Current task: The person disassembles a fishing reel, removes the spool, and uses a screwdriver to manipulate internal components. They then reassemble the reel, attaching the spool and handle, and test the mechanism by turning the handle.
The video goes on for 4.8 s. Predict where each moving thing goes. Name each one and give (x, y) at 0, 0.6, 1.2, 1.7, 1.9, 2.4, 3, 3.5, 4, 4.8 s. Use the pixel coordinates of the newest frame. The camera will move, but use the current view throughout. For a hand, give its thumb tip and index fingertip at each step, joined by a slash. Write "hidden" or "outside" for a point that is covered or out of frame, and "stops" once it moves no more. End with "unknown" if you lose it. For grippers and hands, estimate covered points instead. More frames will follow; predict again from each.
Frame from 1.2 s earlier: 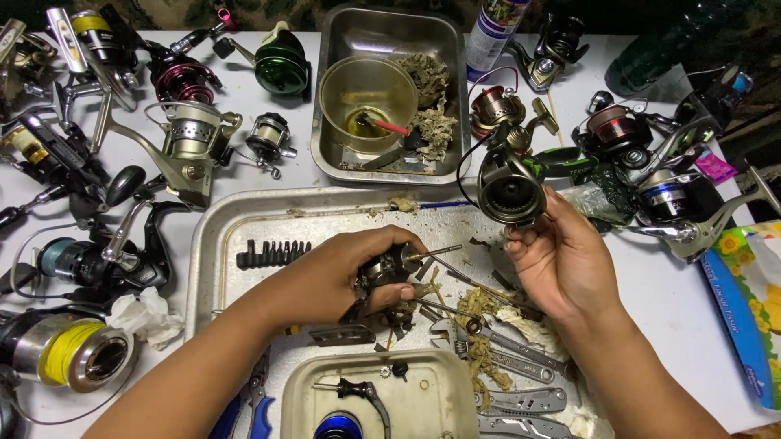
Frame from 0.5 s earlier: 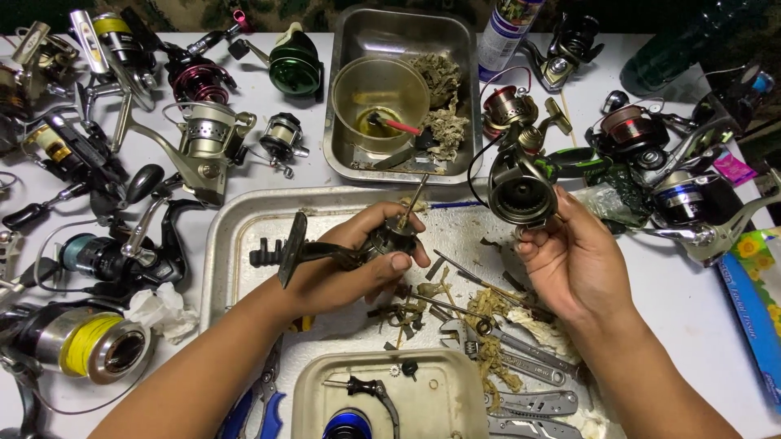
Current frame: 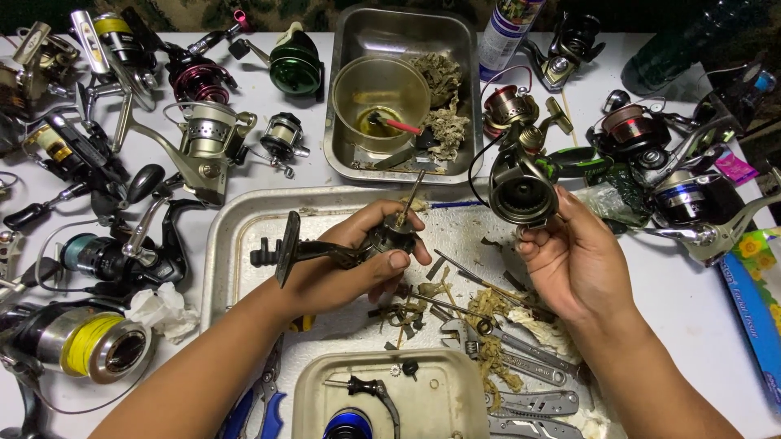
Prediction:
dark reel body with exposed shaft: (375, 244) (341, 210) (336, 212) (341, 214) (346, 218) (347, 220) (349, 219) (343, 215) (349, 214) (351, 215)
gray reel rotor with bail wire: (521, 184) (494, 211) (499, 205) (500, 200) (500, 200) (503, 201) (503, 201) (519, 190) stops
left hand: (409, 252)/(421, 228) (372, 215)/(380, 188) (374, 214)/(380, 190) (376, 217)/(382, 190) (382, 224)/(387, 192) (383, 224)/(389, 198) (384, 226)/(387, 198) (381, 222)/(373, 179) (381, 223)/(371, 186) (381, 221)/(377, 188)
right hand: (559, 195)/(543, 197) (536, 209)/(532, 208) (540, 206)/(535, 203) (542, 204)/(537, 201) (543, 204)/(537, 202) (544, 203)/(537, 200) (544, 202)/(538, 200) (555, 201)/(543, 194) stops

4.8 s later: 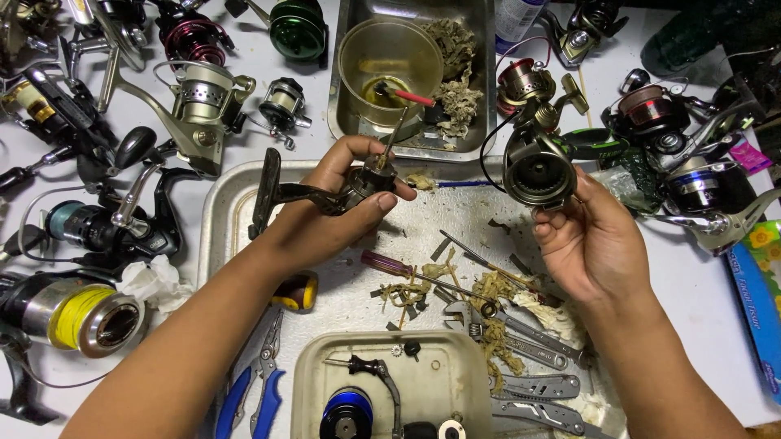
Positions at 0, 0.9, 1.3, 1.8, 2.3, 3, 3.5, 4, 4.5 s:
dark reel body with exposed shaft: (358, 189) (362, 196) (366, 195) (369, 198) (370, 202) (364, 196) (365, 203) (359, 187) (356, 177)
gray reel rotor with bail wire: (537, 166) (537, 166) (537, 165) (536, 163) (535, 164) (515, 184) (478, 242) stops
left hand: (390, 197)/(386, 162) (402, 218)/(396, 177) (400, 220)/(400, 178) (403, 223)/(400, 190) (404, 225)/(401, 192) (398, 222)/(400, 184) (398, 231)/(396, 177) (364, 167)/(390, 167) (355, 151)/(393, 136)
right hand: (571, 178)/(557, 169) (574, 178)/(560, 170) (573, 176)/(558, 170) (569, 177)/(551, 168) (572, 176)/(555, 166) (546, 212)/(549, 197) (507, 238)/(506, 224) (505, 237)/(504, 223) (508, 236)/(508, 214)

